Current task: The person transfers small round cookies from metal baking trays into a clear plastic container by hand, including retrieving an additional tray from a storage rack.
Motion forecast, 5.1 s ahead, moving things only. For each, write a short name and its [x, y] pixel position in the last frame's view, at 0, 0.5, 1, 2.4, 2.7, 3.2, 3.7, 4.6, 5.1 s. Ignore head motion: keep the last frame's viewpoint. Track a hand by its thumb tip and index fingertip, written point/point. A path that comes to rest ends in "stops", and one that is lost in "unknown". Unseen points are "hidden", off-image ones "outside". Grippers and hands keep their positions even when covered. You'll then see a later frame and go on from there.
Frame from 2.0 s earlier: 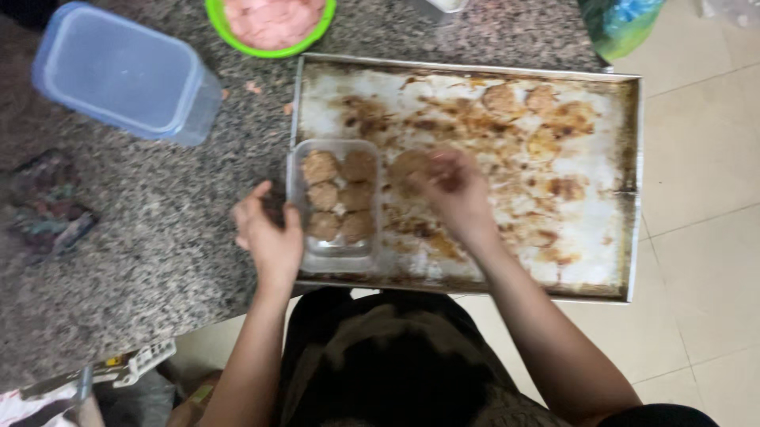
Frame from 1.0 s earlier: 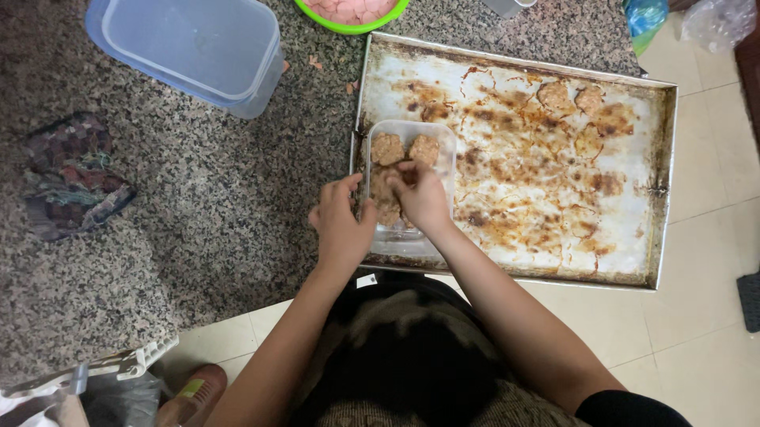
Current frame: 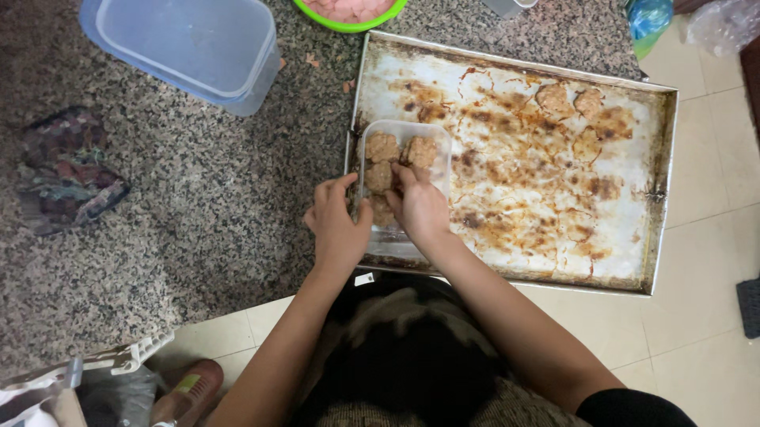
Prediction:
clear plastic container: [404, 187] [398, 193] [406, 185] [395, 186] [384, 189] [383, 178] stops
pair of round cookies: [569, 100] [569, 100] [540, 107] [571, 125] [416, 183] [399, 173] stops
left hand: [366, 205]/[354, 177] [392, 202]/[378, 169] [431, 214]/[418, 182] [363, 203]/[340, 178] [347, 196]/[320, 168] [339, 199]/[320, 171] stops
right hand: [388, 193]/[395, 163] [538, 119]/[548, 111] [526, 122]/[549, 101] [555, 134]/[571, 118] [428, 195]/[430, 174] [422, 195]/[414, 165] [413, 179]/[403, 156] [405, 194]/[402, 171] [394, 194]/[399, 164]

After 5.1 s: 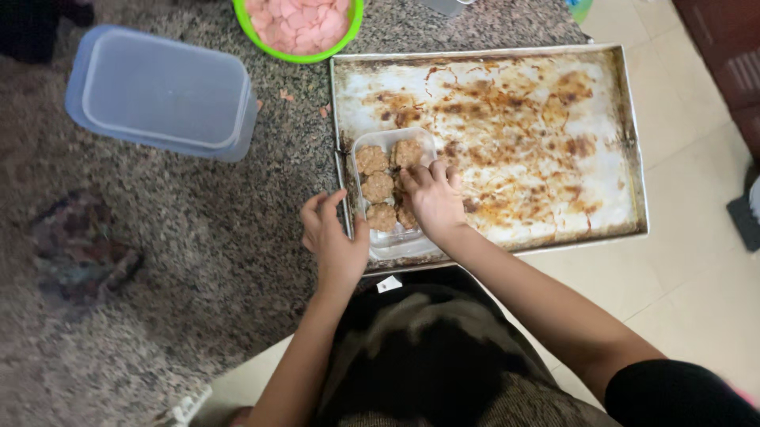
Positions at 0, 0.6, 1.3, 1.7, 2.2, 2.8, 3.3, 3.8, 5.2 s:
clear plastic container: [397, 190] [392, 191] [286, 254] [283, 198] stops
metal baking tray with rows of cookies: hidden hidden hidden hidden [565, 417] [565, 417] outside [625, 401] [488, 166]
pair of round cookies: [407, 184] [301, 188] stops
left hand: [361, 219]/[339, 192] [366, 204]/[357, 209] [258, 277]/[249, 278] [411, 320]/[408, 296] outside outside outside [651, 356]/[633, 353] [353, 215]/[353, 232]
right hand: [407, 200]/[404, 170] [454, 251]/[464, 235] [451, 285]/[455, 274] [495, 366]/[503, 357] outside outside outside outside [541, 240]/[542, 236]

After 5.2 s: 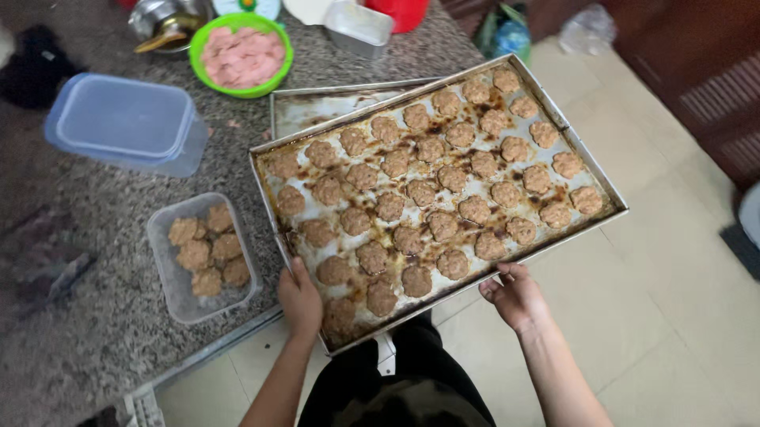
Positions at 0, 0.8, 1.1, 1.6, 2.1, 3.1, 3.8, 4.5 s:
clear plastic container: [204, 257] [204, 257] [204, 257] [204, 257] [204, 257] [204, 257] [214, 241] [226, 242]
metal baking tray with rows of cookies: [433, 196] [420, 137] stops
small bunch of round cookies: [340, 318] [340, 318] [354, 261] [355, 266] [363, 257] [355, 223] [240, 275] [238, 270]
left hand: [298, 257]/[305, 273] [283, 290]/[295, 284] [274, 311]/[271, 302] [221, 305]/[216, 294] [206, 286]/[199, 276] [221, 270]/[214, 261] [234, 275]/[231, 268] [236, 278]/[231, 270]
right hand: [502, 264]/[505, 259] [383, 251]/[374, 235] [353, 270]/[345, 248] [357, 267]/[357, 245] [358, 270]/[360, 238] [353, 231]/[364, 209] [235, 275]/[243, 260] [247, 272]/[239, 259]

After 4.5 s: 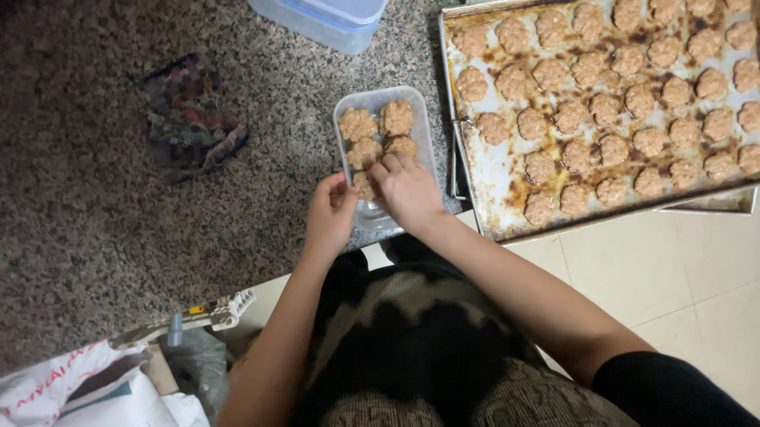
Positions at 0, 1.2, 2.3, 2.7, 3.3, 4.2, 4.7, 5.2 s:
clear plastic container: [386, 154] [381, 154] [381, 154] [381, 154] [381, 154] [381, 154] [373, 156] [397, 118]
small bunch of round cookies: [367, 185] [384, 147] stops
small bunch of round cookies: [490, 128] [479, 95] [463, 88] [401, 175] [401, 179] [420, 139] stops
small bunch of round cookies: [470, 40] [470, 40] [470, 40] [470, 40] [470, 40] [465, 32] [518, 48] [512, 79]
left hand: [355, 191]/[345, 179] [321, 181]/[308, 101] [326, 183]/[306, 108] [326, 185]/[307, 109] [326, 184]/[307, 107] [317, 182]/[303, 103] [336, 166]/[332, 159] [357, 136]/[355, 121]
right hand: [381, 192]/[378, 174] [484, 100]/[502, 95] [456, 88]/[472, 80] [409, 192]/[404, 176] [407, 189]/[403, 172] [473, 49]/[469, 10] [525, 54]/[528, 57] [511, 85]/[519, 81]

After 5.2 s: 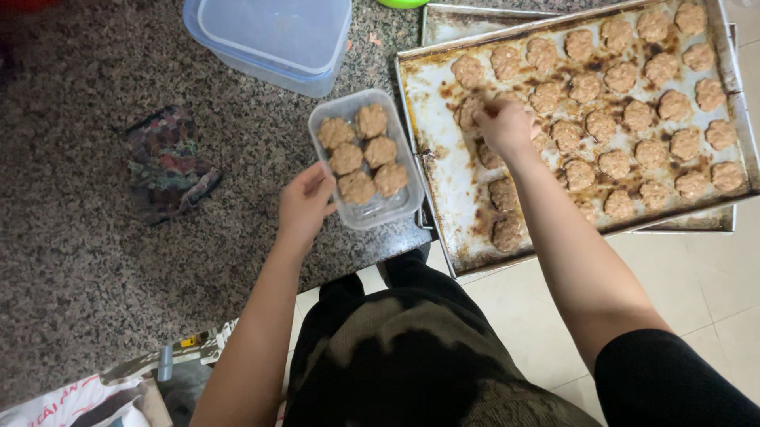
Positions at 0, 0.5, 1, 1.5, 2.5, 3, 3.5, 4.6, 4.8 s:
small bunch of round cookies: [477, 110] [466, 116] [453, 115] [373, 209] hidden hidden hidden [366, 206] [366, 206]
small bunch of round cookies: [492, 154] [492, 154] [492, 154] [492, 154] [496, 148] [491, 151] [436, 157] [390, 189] [390, 193]
left hand: [329, 179]/[328, 164] [306, 197]/[298, 183] [314, 205]/[300, 183] [314, 213]/[300, 191] [315, 205]/[303, 186] [316, 206]/[303, 185] [312, 209]/[299, 188] stops
right hand: [476, 116]/[485, 111] [464, 118]/[476, 113] [447, 129]/[459, 108] [379, 221]/[369, 206] [505, 147]/[512, 138] [489, 153]/[509, 144] [435, 172]/[442, 143] [390, 203]/[382, 196] [396, 208]/[390, 201]

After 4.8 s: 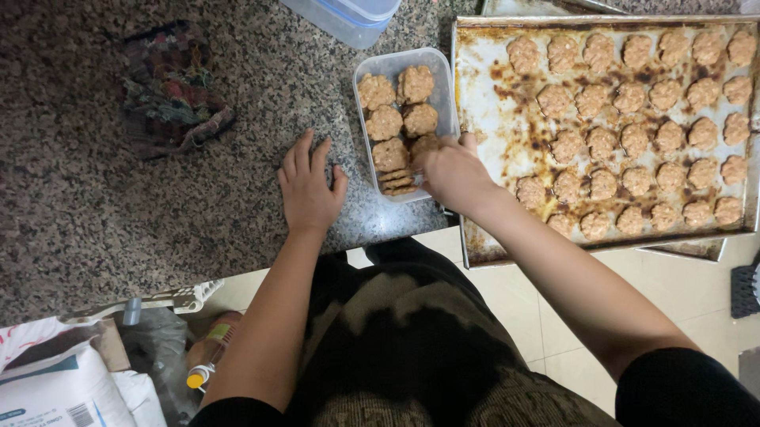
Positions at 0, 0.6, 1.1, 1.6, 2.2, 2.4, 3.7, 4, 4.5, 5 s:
small bunch of round cookies: [425, 166] [446, 151] [573, 220] [523, 224] [534, 180] [529, 180] [563, 213] [557, 213] [559, 206] [552, 215]
left hand: [336, 170]/[325, 143] [334, 168]/[325, 142] [343, 149]/[336, 129] [343, 137]/[340, 123] [358, 138]/[349, 125] [359, 137]/[349, 124] [360, 142]/[354, 126] stops
right hand: [427, 184]/[421, 174] [437, 175]/[432, 157] [559, 219]/[567, 217] [506, 230]/[532, 222] [528, 183]/[546, 178] [521, 183]/[544, 177] [560, 217]/[578, 210] [548, 221]/[576, 214] [547, 219]/[578, 201] [544, 229]/[571, 209]

